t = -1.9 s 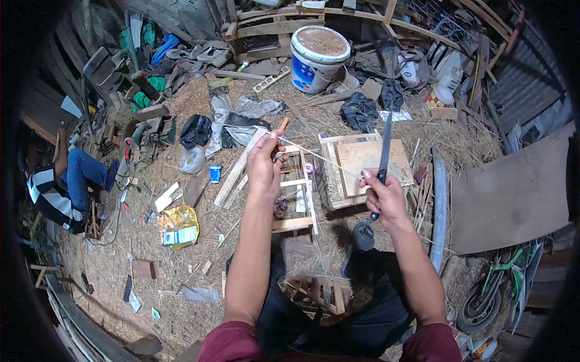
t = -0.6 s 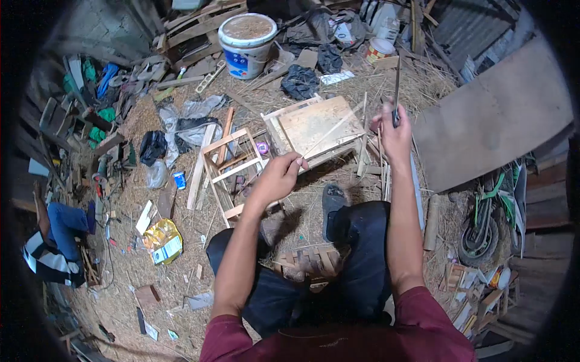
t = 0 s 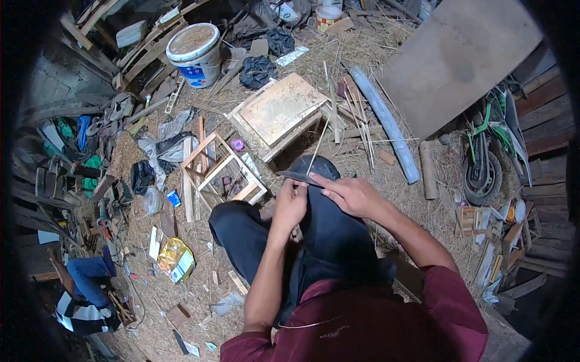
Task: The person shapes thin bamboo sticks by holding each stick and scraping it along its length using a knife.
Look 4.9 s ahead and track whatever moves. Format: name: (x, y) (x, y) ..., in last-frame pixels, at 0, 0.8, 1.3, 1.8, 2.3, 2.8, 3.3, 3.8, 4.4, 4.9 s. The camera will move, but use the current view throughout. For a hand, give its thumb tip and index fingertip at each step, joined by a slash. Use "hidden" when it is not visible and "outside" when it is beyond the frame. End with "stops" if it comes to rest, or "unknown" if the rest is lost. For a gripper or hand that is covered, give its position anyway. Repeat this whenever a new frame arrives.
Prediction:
thin bamboo stick: (317, 148) (317, 180) (310, 215) (317, 159) (313, 192) (289, 203) (309, 174) (313, 174) (294, 168) (305, 214)
black-handled knife: (304, 178) (307, 178) (322, 165) (308, 183) (312, 179) (342, 164) (304, 174) (306, 179) (292, 199) (306, 172)
left hand: (305, 182)/(306, 185) (307, 218)/(310, 223) (299, 253)/(301, 259) (305, 196)/(312, 205) (305, 232)/(311, 243) (286, 247)/(292, 254) (301, 214)/(298, 215) (307, 215)/(306, 219) (295, 209)/(304, 214) (296, 255)/(304, 262)
right hand: (328, 193)/(313, 174) (327, 192)/(312, 174) (339, 182)/(329, 161) (329, 195)/(313, 177) (332, 193)/(318, 176) (344, 168)/(341, 148) (324, 187)/(310, 169) (328, 195)/(312, 178) (321, 208)/(301, 196) (327, 187)/(313, 168)

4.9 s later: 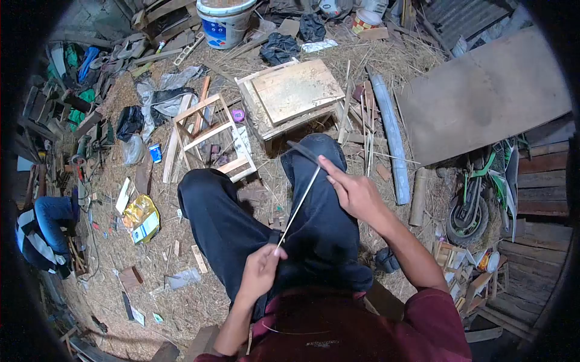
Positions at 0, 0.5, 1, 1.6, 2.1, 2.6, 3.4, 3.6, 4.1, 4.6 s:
thin bamboo stick: (300, 205) (310, 143) (301, 173) (320, 143) (327, 157) (305, 194) (325, 178) (328, 165) (321, 167) (312, 200)
black-handled knife: (314, 158) (300, 179) (305, 165) (300, 171) (309, 169) (309, 171) (322, 167) (308, 185) (305, 187) (317, 170)
left hand: (279, 249)/(285, 258) (295, 183)/(300, 196) (289, 219)/(292, 228) (303, 189)/(304, 191) (307, 197)/(307, 201) (281, 240)/(284, 241) (305, 208)/(310, 221) (305, 201)/(311, 212) (301, 207)/(306, 217) (290, 242)/(295, 252)
right hand: (332, 182)/(324, 157) (325, 198)/(307, 175) (337, 187)/(319, 164) (331, 196)/(312, 171) (331, 192)/(317, 166) (326, 192)/(318, 165) (338, 189)/(330, 164) (330, 203)/(315, 180) (324, 205)/(311, 184) (331, 193)/(326, 168)

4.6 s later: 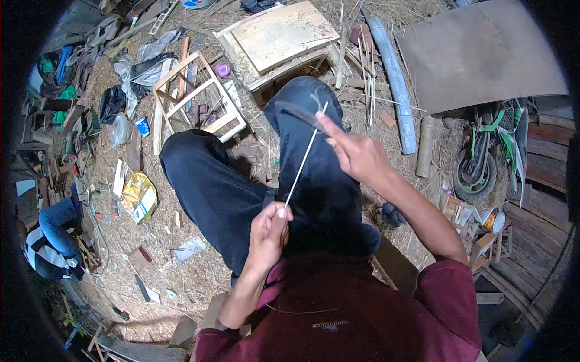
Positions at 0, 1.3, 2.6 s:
thin bamboo stick: (306, 155) (314, 131) (302, 140)
black-handled knife: (310, 119) (310, 118) (297, 137)
left hand: (283, 207)/(290, 218) (286, 180)/(292, 196) (279, 201)/(285, 212)
right hand: (329, 145)/(320, 116) (332, 140)/(318, 111) (321, 157)/(304, 132)

